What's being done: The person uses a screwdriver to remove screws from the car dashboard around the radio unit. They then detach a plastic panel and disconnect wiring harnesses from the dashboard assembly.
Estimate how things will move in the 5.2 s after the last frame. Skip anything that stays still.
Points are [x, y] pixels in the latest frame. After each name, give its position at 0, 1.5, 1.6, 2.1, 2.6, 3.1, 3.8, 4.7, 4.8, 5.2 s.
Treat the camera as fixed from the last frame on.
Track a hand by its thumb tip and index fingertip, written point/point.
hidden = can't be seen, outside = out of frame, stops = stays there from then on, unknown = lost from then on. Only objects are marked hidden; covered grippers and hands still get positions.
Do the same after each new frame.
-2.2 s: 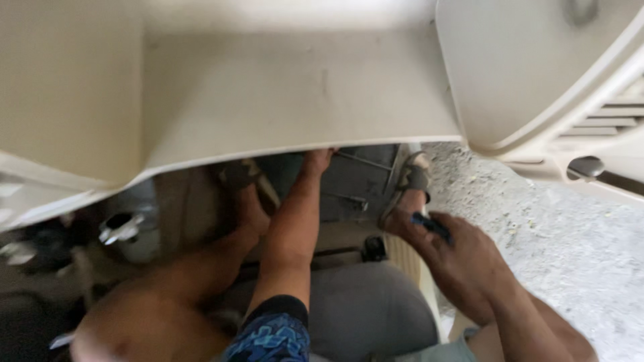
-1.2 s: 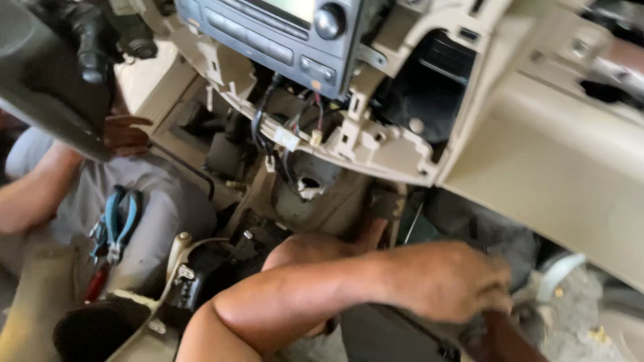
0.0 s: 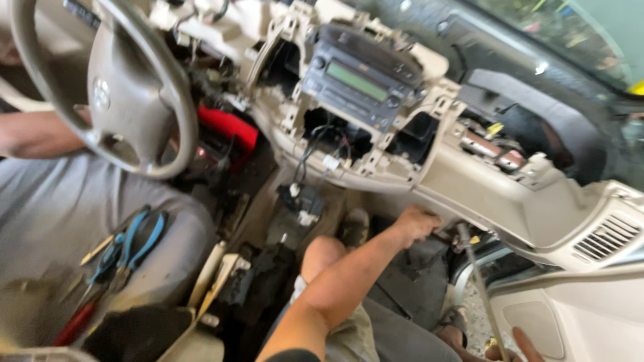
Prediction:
long steel T-handle socket wrench: [484, 297] [418, 208] [419, 197] [429, 189] [383, 183] [380, 184] [379, 192] [388, 182] [391, 184] [395, 188]
left hand: [442, 221]/[440, 226] [391, 143]/[392, 137] [395, 141]/[393, 130] [396, 145]/[391, 124] [400, 155]/[394, 139] [394, 158]/[394, 142] [393, 158]/[395, 143] [395, 157]/[397, 137] [397, 156]/[398, 140] [405, 158]/[400, 149]
right hand: [507, 330]/[498, 308] [433, 265]/[427, 245] [436, 249]/[428, 229] [456, 231]/[445, 210] [379, 218]/[371, 188] [384, 178]/[378, 168] [371, 181]/[379, 168] [380, 240]/[419, 228] [378, 229]/[410, 227] [381, 247]/[399, 234]

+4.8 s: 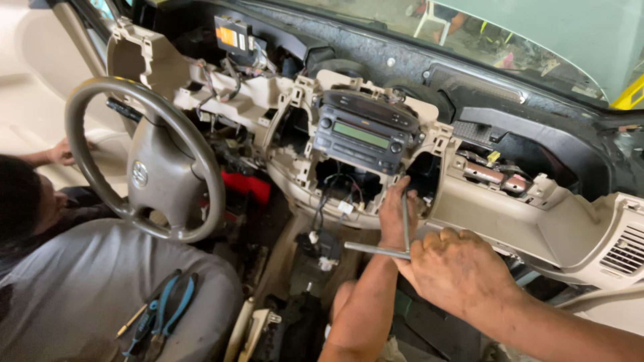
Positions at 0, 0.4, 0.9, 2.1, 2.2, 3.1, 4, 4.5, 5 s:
long steel T-handle socket wrench: [406, 221] [411, 225] [410, 230] [421, 224] [409, 224] [414, 219] [419, 219] [469, 265] [467, 290]
left hand: [407, 194]/[405, 179] [415, 195]/[409, 186] [406, 195]/[411, 187] [433, 222]/[428, 209] [431, 226]/[426, 213] [415, 203]/[412, 200] [416, 204]/[415, 200] [424, 201]/[428, 206] [424, 203]/[433, 217]
right hand: [401, 267]/[432, 261] [409, 285]/[423, 270] [412, 293]/[421, 276] [419, 252]/[410, 240] [406, 249]/[393, 238] [409, 257]/[440, 269] [420, 222]/[411, 217] [492, 326]/[491, 288] [498, 358]/[499, 315]

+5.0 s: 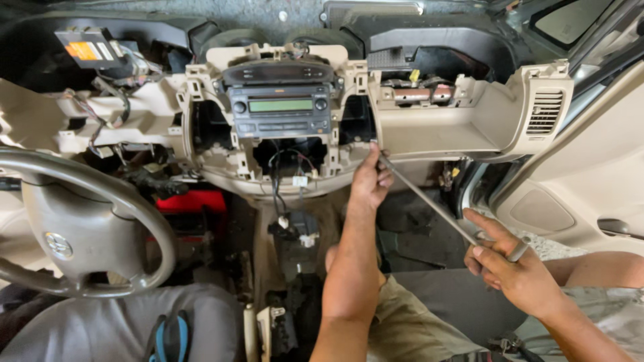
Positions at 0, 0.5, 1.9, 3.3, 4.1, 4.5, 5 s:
long steel T-handle socket wrench: [435, 206] [436, 193] [417, 154] [361, 137] [359, 164] [373, 154] [354, 158]
left hand: [371, 145]/[383, 155] [360, 144]/[377, 139] [348, 106]/[353, 109] [362, 125]/[343, 107] [348, 134]/[342, 122] [361, 134]/[348, 119] [345, 139]/[344, 126]
right hand: [479, 252]/[467, 215] [495, 234]/[476, 206] [463, 180]/[439, 159] [358, 160]/[355, 158] [350, 165]/[344, 156] [356, 157]/[352, 147] [354, 151]/[340, 149]

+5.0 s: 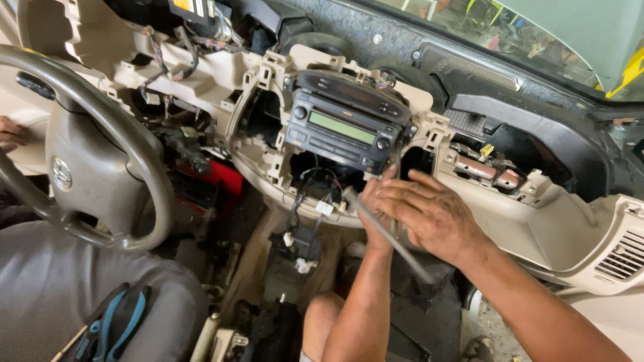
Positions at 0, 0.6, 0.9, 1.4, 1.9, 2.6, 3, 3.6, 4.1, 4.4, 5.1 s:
long steel T-handle socket wrench: [392, 211] [394, 206] [396, 206] [412, 206] [430, 201] [398, 199] [402, 195] [417, 197] [404, 195] [405, 198] [462, 231]
left hand: [391, 188]/[396, 173] [399, 187]/[397, 175] [397, 184]/[399, 166] [410, 185]/[413, 162] [420, 184]/[422, 157] [405, 180]/[399, 155] [404, 182]/[405, 158] [409, 181]/[410, 157] [406, 181]/[401, 156] [402, 179]/[403, 157] [410, 194]/[407, 188]
right hand: [396, 205]/[383, 197] [401, 207]/[390, 189] [444, 214]/[448, 179] [395, 251]/[423, 258] [413, 230]/[427, 262] [389, 241]/[425, 236] [408, 255]/[412, 230] [398, 234]/[436, 237] [400, 240]/[426, 227] [397, 236]/[434, 241] [468, 303]/[481, 263]

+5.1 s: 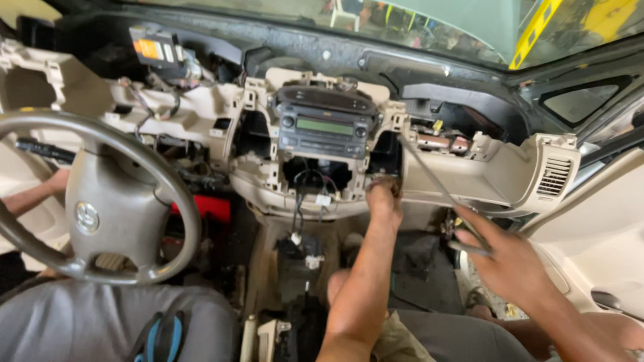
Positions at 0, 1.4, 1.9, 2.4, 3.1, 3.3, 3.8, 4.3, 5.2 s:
long steel T-handle socket wrench: [438, 185] [386, 282] [343, 264] [397, 286] [388, 266] [368, 246] [294, 177] [282, 170] [288, 190]
left hand: [387, 176]/[383, 172] [314, 248]/[327, 244] [308, 246]/[325, 245] [325, 247]/[336, 248] [293, 227]/[305, 220] [288, 201]/[296, 197] [272, 136]/[277, 139] [275, 137]/[274, 129] [282, 174]/[282, 158]

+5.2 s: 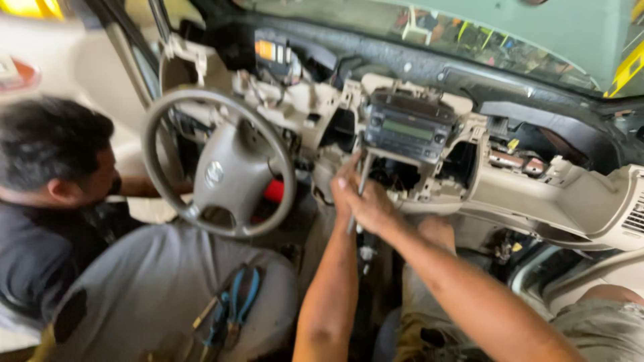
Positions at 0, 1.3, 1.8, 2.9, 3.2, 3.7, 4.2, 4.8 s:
long steel T-handle socket wrench: [362, 181] [357, 160] [351, 171] [342, 163] [358, 170] [352, 171] [465, 234] [509, 229]
left hand: [358, 167]/[360, 153] [361, 150]/[356, 132] [361, 153]/[354, 133] [357, 158]/[357, 142] [365, 156]/[359, 141] [351, 164]/[354, 159] [381, 175]/[383, 175] [403, 176]/[414, 185]
right hand: [344, 186]/[346, 182] [348, 159]/[351, 153] [354, 170]/[356, 157] [342, 197]/[344, 183] [353, 189]/[351, 172] [347, 208]/[342, 206] [528, 263]/[532, 249] [619, 265]/[617, 265]

